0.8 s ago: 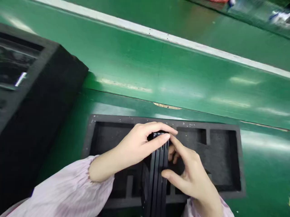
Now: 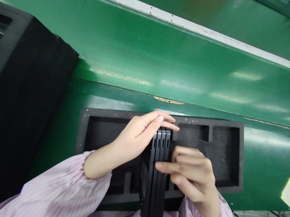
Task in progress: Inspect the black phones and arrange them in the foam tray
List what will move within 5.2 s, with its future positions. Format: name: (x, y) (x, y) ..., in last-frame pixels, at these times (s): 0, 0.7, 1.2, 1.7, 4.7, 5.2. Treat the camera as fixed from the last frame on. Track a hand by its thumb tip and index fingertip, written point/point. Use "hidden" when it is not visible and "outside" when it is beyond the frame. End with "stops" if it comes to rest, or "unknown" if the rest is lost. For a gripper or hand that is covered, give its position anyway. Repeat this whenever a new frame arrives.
stack of black phones: (155, 171) (155, 178) (153, 178) (152, 179) hidden hidden
left hand: (167, 113)/(174, 122) (173, 129)/(179, 129) (167, 116)/(175, 125) (169, 117)/(175, 125) unknown
right hand: (171, 177)/(152, 164) (164, 202)/(171, 198) (169, 214)/(149, 198) (162, 187)/(146, 171) unknown

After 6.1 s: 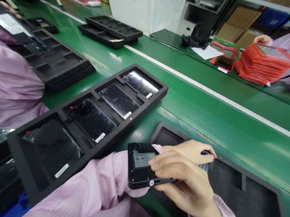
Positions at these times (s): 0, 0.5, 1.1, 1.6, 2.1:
black phone with red sticker: (149, 165) (148, 165) (147, 168) (150, 162) (153, 155)
right hand: (155, 187)/(152, 177) (149, 183)/(151, 180) (145, 187)/(151, 182) (155, 179)/(156, 172) (159, 165)/(155, 168)

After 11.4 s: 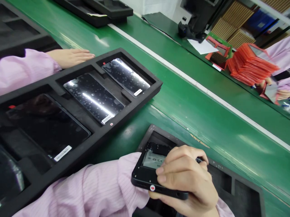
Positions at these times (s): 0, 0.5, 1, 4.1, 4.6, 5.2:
black phone with red sticker: (159, 169) (184, 148) (176, 149) (181, 170) (180, 171) (176, 172)
black phone: hidden hidden hidden (183, 188) (183, 188) (177, 190)
right hand: (144, 185)/(162, 184) (173, 144)/(177, 145) (190, 170)/(198, 148) (184, 185)/(187, 170) (185, 185)/(188, 171) (182, 185)/(187, 172)

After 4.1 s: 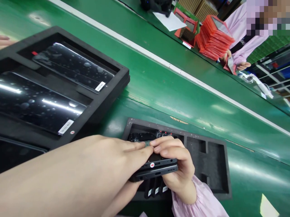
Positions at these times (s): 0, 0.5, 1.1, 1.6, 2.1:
black phone with red sticker: (152, 157) (152, 157) (151, 158) (151, 159) (150, 163)
black phone: (154, 172) (154, 173) (153, 174) (153, 174) (152, 179)
right hand: (156, 169)/(157, 154) (157, 168)/(157, 155) (155, 169)/(156, 157) (156, 171)/(156, 158) (156, 177)/(155, 163)

